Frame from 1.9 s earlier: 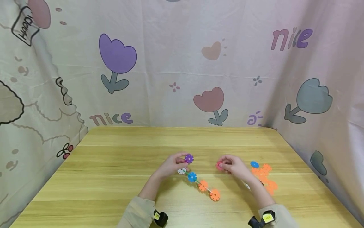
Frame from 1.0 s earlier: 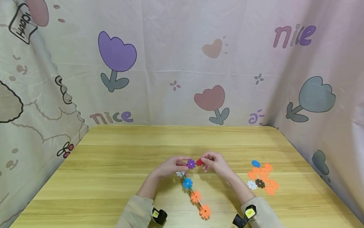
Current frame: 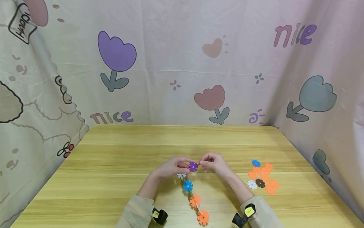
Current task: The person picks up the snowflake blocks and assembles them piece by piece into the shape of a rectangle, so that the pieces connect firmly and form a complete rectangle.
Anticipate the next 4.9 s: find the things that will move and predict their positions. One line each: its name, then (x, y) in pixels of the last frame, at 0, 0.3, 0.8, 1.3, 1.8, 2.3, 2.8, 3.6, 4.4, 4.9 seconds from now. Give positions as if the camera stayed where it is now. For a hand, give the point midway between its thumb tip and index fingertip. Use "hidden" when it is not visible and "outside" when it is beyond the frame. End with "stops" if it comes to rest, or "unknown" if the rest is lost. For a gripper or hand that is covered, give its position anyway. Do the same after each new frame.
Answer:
right hand: (196, 165) (195, 165) (194, 164) (193, 166) (196, 166) (195, 167) (195, 166) (217, 162) (253, 173) (256, 185)

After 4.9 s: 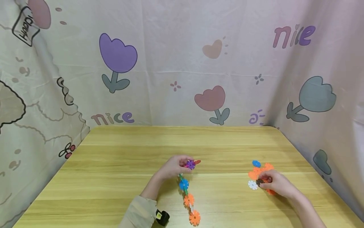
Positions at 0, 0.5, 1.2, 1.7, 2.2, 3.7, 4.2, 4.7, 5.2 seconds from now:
red snowflake block: (197, 162) (198, 163) (197, 162) (197, 162) (197, 162) (190, 161) (186, 162) (182, 161) (182, 160)
brown snowflake block: (260, 182) (256, 178) (225, 161) (210, 157) (204, 159) (194, 156) (189, 156) (184, 155) (183, 154)
left hand: (190, 169) (191, 169) (189, 169) (190, 168) (190, 168) (187, 161) (184, 159) (181, 158) (180, 157)
right hand: (257, 185) (253, 179) (222, 162) (207, 158) (201, 159) (193, 158) (191, 157) (211, 156) (239, 161)

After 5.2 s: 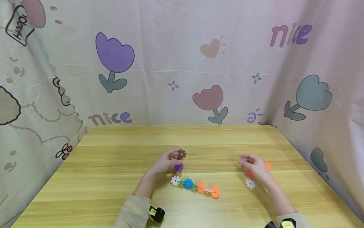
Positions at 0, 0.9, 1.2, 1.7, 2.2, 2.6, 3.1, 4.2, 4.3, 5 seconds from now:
multicolored snowflake block chain: (188, 184) (189, 184) (189, 184) (190, 184) (191, 184) (192, 184) stops
orange snowflake block: (250, 174) (250, 174) (252, 174) (247, 172) (228, 162) (216, 160) (201, 160) (187, 157) stops
right hand: (238, 160) (247, 176) (249, 177) (243, 173) (224, 162) (211, 160) (196, 160) (185, 158) stops

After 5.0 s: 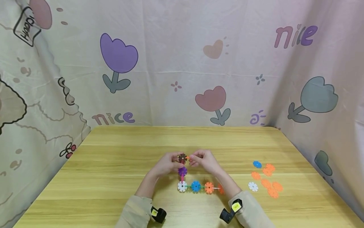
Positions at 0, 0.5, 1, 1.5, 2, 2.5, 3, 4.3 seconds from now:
right hand: (186, 159) (185, 160) (185, 162) (188, 161) (205, 162) (230, 160) (254, 158) (255, 165)

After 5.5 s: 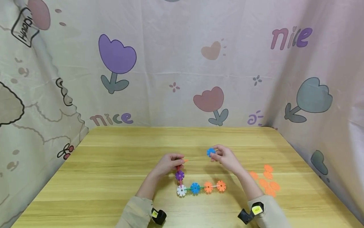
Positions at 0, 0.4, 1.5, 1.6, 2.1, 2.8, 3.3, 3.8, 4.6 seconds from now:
blue snowflake block: (211, 153) (197, 157) (191, 160) (191, 160) (189, 161) stops
right hand: (207, 154) (193, 158) (186, 161) (186, 161) (184, 162) (185, 161) (188, 160) (210, 158) (249, 166)

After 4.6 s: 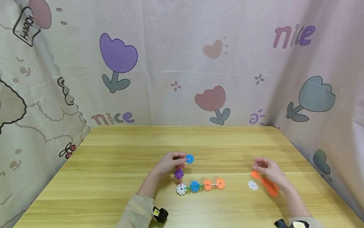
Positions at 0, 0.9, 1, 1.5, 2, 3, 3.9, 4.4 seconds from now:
orange snowflake block: (255, 175) (255, 174) (255, 174) (248, 170) (228, 160) (201, 158) (196, 158) (195, 159)
right hand: (251, 165) (252, 178) (252, 177) (245, 170) (224, 161) (197, 156) (193, 160) (192, 160)

